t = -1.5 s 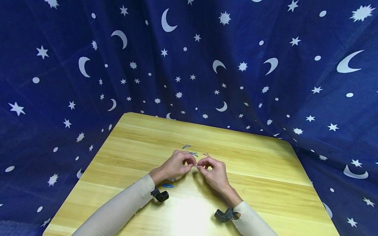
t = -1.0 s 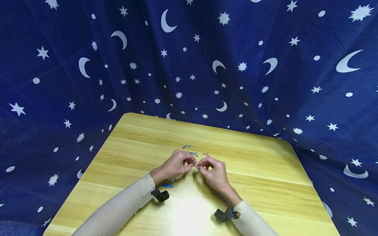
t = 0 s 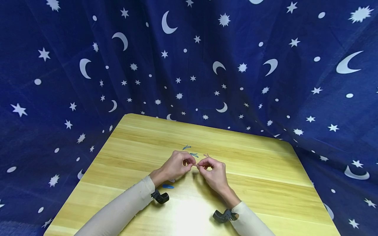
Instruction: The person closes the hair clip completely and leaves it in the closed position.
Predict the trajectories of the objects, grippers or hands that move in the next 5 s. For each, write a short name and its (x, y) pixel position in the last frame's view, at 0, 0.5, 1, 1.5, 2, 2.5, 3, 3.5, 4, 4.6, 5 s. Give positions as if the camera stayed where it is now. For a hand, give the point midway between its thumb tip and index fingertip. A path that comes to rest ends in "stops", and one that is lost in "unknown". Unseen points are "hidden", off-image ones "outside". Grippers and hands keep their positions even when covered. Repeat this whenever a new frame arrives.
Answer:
magenta snap hair clip: (196, 166) (195, 165) (192, 164) (187, 162) (182, 162) (176, 164) (174, 166) (173, 169) stops
left hand: (198, 167) (197, 166) (195, 164) (190, 163) (183, 163) (178, 165) (175, 167) (174, 169) (174, 170) (174, 171) (176, 165)
right hand: (202, 168) (202, 167) (199, 166) (194, 164) (187, 164) (182, 166) (179, 169) (178, 171) (177, 171) (178, 172) (182, 169)

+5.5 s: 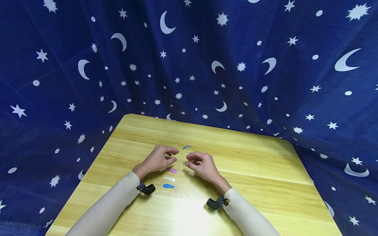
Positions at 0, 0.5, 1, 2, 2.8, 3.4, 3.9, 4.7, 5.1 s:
left hand: (181, 158) (185, 155) (188, 153) (194, 154) (196, 154) stops
right hand: (190, 163) (196, 159) (199, 157) (201, 155) (199, 154) (199, 154) (199, 153) (199, 154) (199, 158)

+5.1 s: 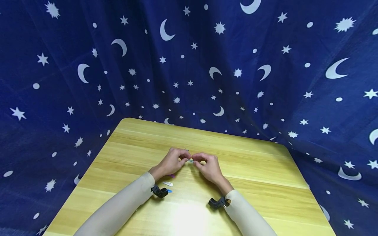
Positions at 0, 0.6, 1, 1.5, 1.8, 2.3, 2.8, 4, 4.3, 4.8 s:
left hand: (194, 161) (193, 164) (193, 166) stops
right hand: (197, 161) (196, 165) (196, 166) (195, 166) (195, 167) stops

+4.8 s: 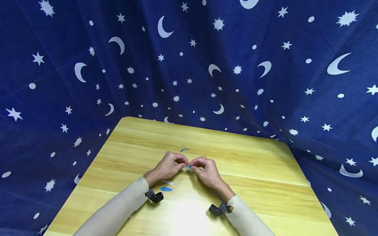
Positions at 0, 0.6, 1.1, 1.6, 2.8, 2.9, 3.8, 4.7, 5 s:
blue snap hair clip: (188, 167) (188, 171) (187, 177) (186, 183) (184, 190) stops
left hand: (191, 167) (190, 171) (189, 178) (188, 183) (185, 191) (185, 191) (186, 189) (189, 166) (190, 161)
right hand: (194, 168) (193, 172) (192, 179) (191, 186) (189, 193) (189, 194) (190, 192) (199, 179) (203, 176)

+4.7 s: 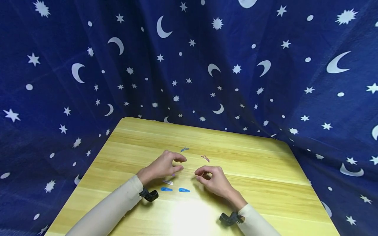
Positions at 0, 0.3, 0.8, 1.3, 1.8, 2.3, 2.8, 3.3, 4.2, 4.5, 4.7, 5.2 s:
left hand: (189, 166) (190, 161) (195, 159) (200, 158) (205, 158) (207, 158) stops
right hand: (199, 179) (203, 176) (207, 171) (213, 166) (216, 164) (217, 164) (217, 163) (216, 162) (214, 160) stops

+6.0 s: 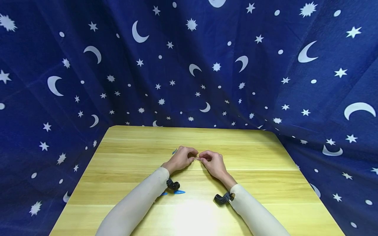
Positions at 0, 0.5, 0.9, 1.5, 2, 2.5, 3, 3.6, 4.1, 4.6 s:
light pink snap hair clip: (197, 159) (197, 160) (197, 159) (196, 159) (193, 161) (191, 166) (188, 168) (186, 170) stops
left hand: (201, 157) (200, 158) (200, 158) (199, 158) (196, 162) (193, 166) (190, 169) (188, 172) stops
right hand: (204, 159) (204, 159) (203, 159) (203, 160) (200, 163) (197, 166) (194, 169) (192, 171) stops

